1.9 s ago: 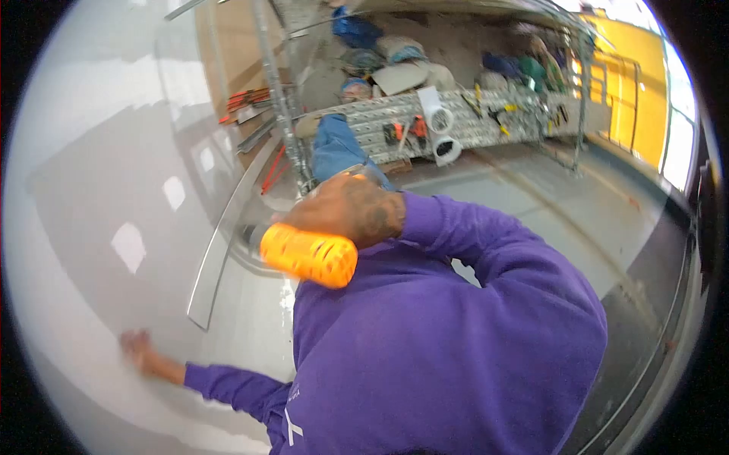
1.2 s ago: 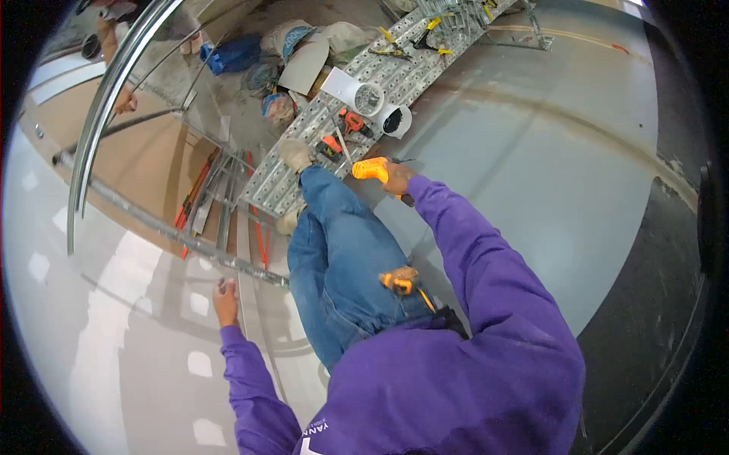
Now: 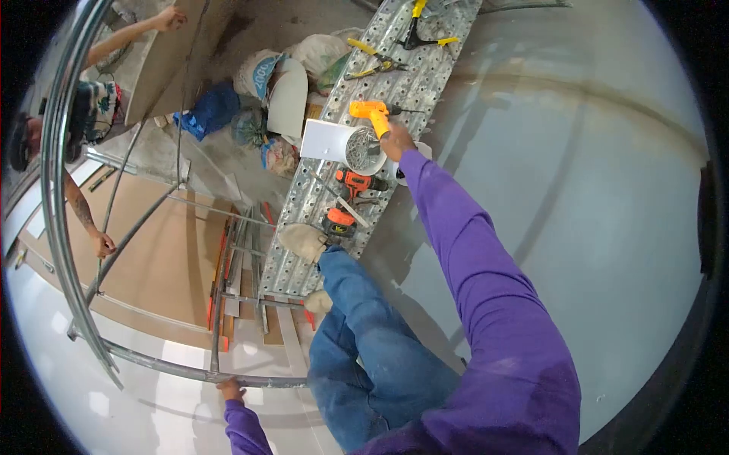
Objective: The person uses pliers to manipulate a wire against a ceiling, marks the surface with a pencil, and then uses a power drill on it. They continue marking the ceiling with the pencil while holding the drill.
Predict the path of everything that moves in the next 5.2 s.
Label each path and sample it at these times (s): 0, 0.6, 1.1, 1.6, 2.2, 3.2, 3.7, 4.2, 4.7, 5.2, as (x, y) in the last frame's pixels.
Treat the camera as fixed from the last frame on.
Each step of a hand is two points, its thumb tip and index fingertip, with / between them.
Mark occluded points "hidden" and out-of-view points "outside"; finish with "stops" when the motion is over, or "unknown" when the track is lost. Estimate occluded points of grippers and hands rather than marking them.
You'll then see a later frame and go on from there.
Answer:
pliers with yellow and black handles: hidden hidden outside outside outside outside outside (654, 47) hidden hidden
left hand: (240, 379)/(237, 377) (300, 432)/(301, 425) (305, 435)/(306, 427) (247, 224)/(230, 208) outside outside outside (439, 384)/(427, 390) outside outside
right hand: (380, 138)/(386, 129) (475, 340)/(478, 330) (514, 355)/(514, 344) (603, 197)/(599, 197) outside outside outside unknown

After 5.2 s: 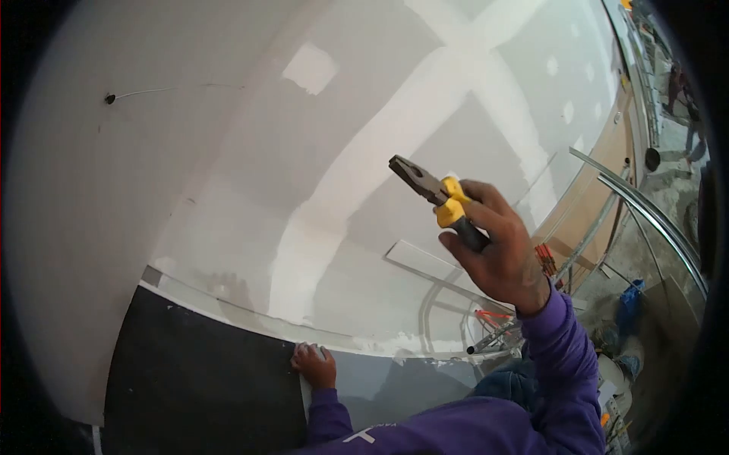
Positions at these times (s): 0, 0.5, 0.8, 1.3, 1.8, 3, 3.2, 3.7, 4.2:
pliers with yellow and black handles: (444, 201) (354, 100) (304, 75) (294, 48) (288, 37) (287, 48) (286, 46) (338, 51) (316, 53)
thin metal wire: (171, 88) (171, 88) (171, 88) (197, 67) (205, 49) (220, 50) (220, 51) (194, 53) (176, 71)
left hand: (322, 349)/(313, 346) (229, 211)/(219, 204) (224, 100)/(213, 99) (239, 45)/(225, 61) (238, 28)/(226, 49) (248, 49)/(244, 59) (247, 46)/(242, 58) (243, 33)/(236, 48) (225, 47)/(226, 60)
right hand: (449, 241)/(449, 208) (373, 115)/(372, 99) (320, 88)/(320, 78) (311, 59)/(308, 51) (301, 43)/(297, 39) (302, 57)/(295, 44) (304, 56)/(293, 44) (358, 59)/(343, 45) (331, 68)/(325, 56)

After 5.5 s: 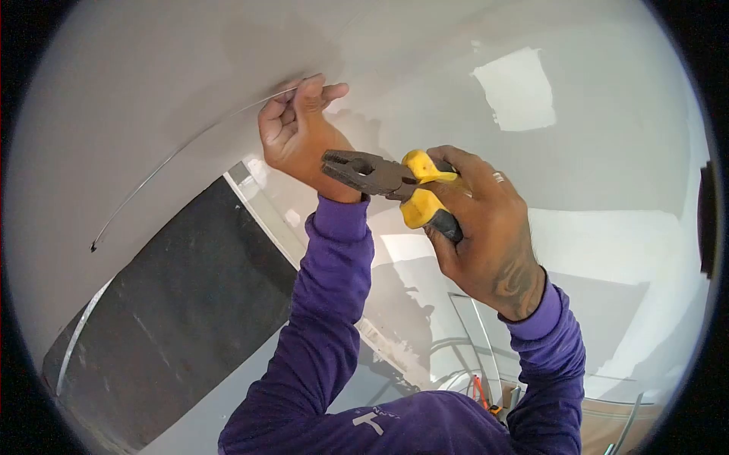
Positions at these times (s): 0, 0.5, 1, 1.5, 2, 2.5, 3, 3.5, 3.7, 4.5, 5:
pliers with yellow and black handles: (410, 184) (426, 189) (434, 200) (437, 212) (429, 190) (401, 107) (400, 115) (395, 92) (388, 84) (411, 140) (412, 157)
thin metal wire: (191, 140) (196, 132) (195, 130) (201, 130) (202, 137) (210, 146) (216, 146) (212, 147) (200, 141) (201, 132) (200, 132)
left hand: (303, 79)/(294, 82) (297, 74)/(287, 80) (292, 73)/(282, 89) (289, 81)/(284, 99) (288, 94)/(283, 101) (301, 106)/(294, 113) (302, 121)/(298, 120) (304, 109)/(296, 112) (295, 94)/(284, 99) (297, 82)/(294, 93) (290, 80)/(283, 94)
right hand: (439, 220)/(428, 190) (442, 224)/(441, 190) (466, 235)/(457, 202) (470, 246)/(462, 213) (462, 216)/(457, 192) (443, 115)/(448, 101) (426, 128)/(431, 112) (423, 113)/(419, 101) (422, 92)/(419, 77) (446, 158)/(438, 136) (442, 171)/(441, 152)

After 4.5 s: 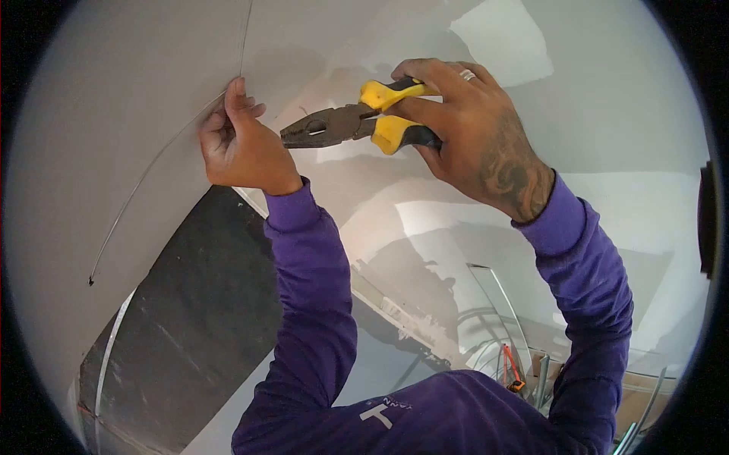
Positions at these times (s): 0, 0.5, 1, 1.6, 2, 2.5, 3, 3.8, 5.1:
pliers with yellow and black handles: (370, 118) (366, 140) (368, 142) (345, 229) (188, 326) (85, 289) (76, 301) (273, 388) (436, 214)
thin metal wire: (151, 164) (147, 166) (151, 156) (140, 183) (182, 123) (216, 76) (214, 69) (165, 131) (163, 145)
left hand: (233, 85)/(236, 96) (221, 88)/(222, 101) (229, 84)/(226, 105) (204, 109)/(212, 111) (240, 94)/(248, 93) (245, 98)/(246, 93) (243, 100)/(244, 98) (235, 105)/(242, 100) (229, 89)/(225, 99)
right hand: (418, 132)/(400, 108) (407, 151)/(402, 128) (415, 152)/(408, 129) (377, 278)/(374, 242) (233, 365)/(207, 355) (118, 308)/(80, 315) (103, 316)/(74, 330) (303, 379)/(287, 411) (432, 240)/(437, 212)

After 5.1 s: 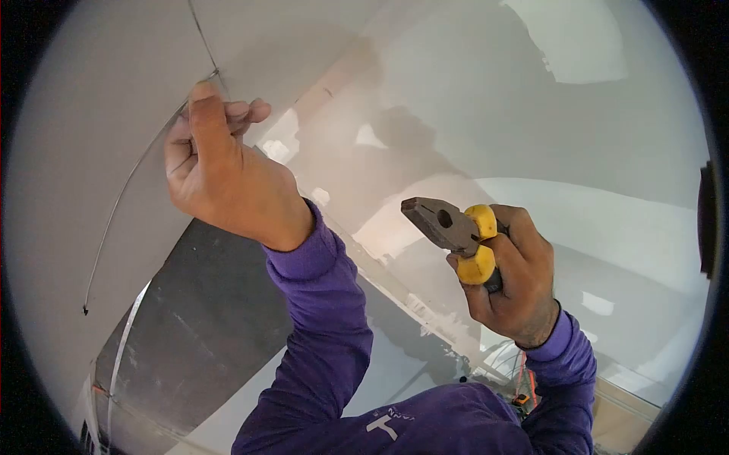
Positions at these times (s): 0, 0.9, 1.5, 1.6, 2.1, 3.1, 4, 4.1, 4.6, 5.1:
pliers with yellow and black handles: (472, 241) (85, 309) (60, 346) (82, 351) (70, 339) (496, 373) (469, 361) (466, 364) (481, 355) (485, 348)
thin metal wire: (133, 171) (159, 117) (174, 94) (198, 80) (173, 92) (125, 195) (131, 209) (131, 218) (119, 225) (182, 147)
left hand: (205, 91)/(206, 101) (252, 112)/(227, 102) (217, 89)/(214, 99) (228, 85)/(224, 99) (220, 85)/(219, 95) (199, 92)/(220, 97) (213, 127)/(221, 129) (213, 140)/(219, 143) (199, 191)/(200, 193) (202, 189)/(200, 190)
right hand: (463, 270)/(473, 240) (128, 361)/(81, 379) (88, 370)/(72, 381) (88, 371)/(73, 382) (81, 374)/(70, 384) (497, 390)/(512, 389) (469, 377)/(471, 353) (465, 378)/(467, 355) (482, 369)/(482, 347) (488, 364)/(490, 347)

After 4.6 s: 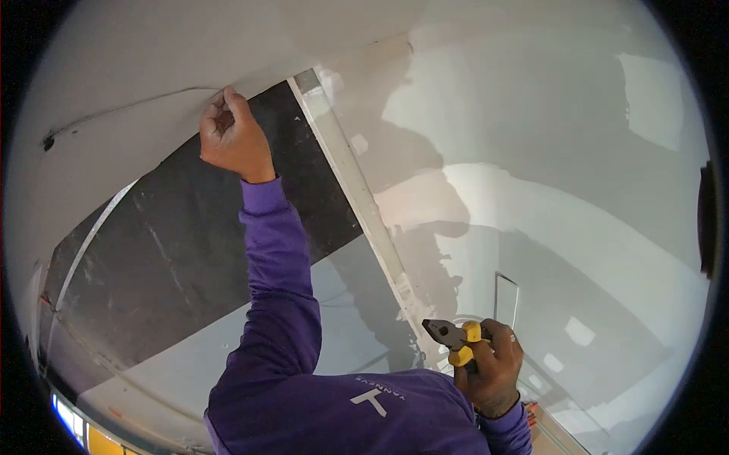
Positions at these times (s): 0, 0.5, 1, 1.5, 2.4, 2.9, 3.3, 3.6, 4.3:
pliers with yellow and black handles: (462, 342) (470, 334) (416, 355) (392, 333) (390, 336) (378, 330) (382, 131) (285, 10) outside
thin metal wire: (134, 104) (225, 43) (252, 17) (216, 77) (206, 70) (224, 37) (245, 17) outside (268, 8)
left hand: (228, 90)/(228, 93) (231, 89)/(229, 90) (218, 98)/(223, 93) (232, 93)/(231, 88) (223, 83)/(227, 79) (226, 81)/(231, 69) (226, 80)/(232, 69) (228, 79)/(249, 60) (226, 81)/(233, 66)
right hand: (458, 359)/(467, 334) (467, 353)/(476, 335) (404, 347)/(413, 343) (388, 329)/(389, 324) (383, 334)/(390, 327) (367, 328)/(375, 323) (318, 182)/(431, 213) (252, 83)/(364, 139) outside

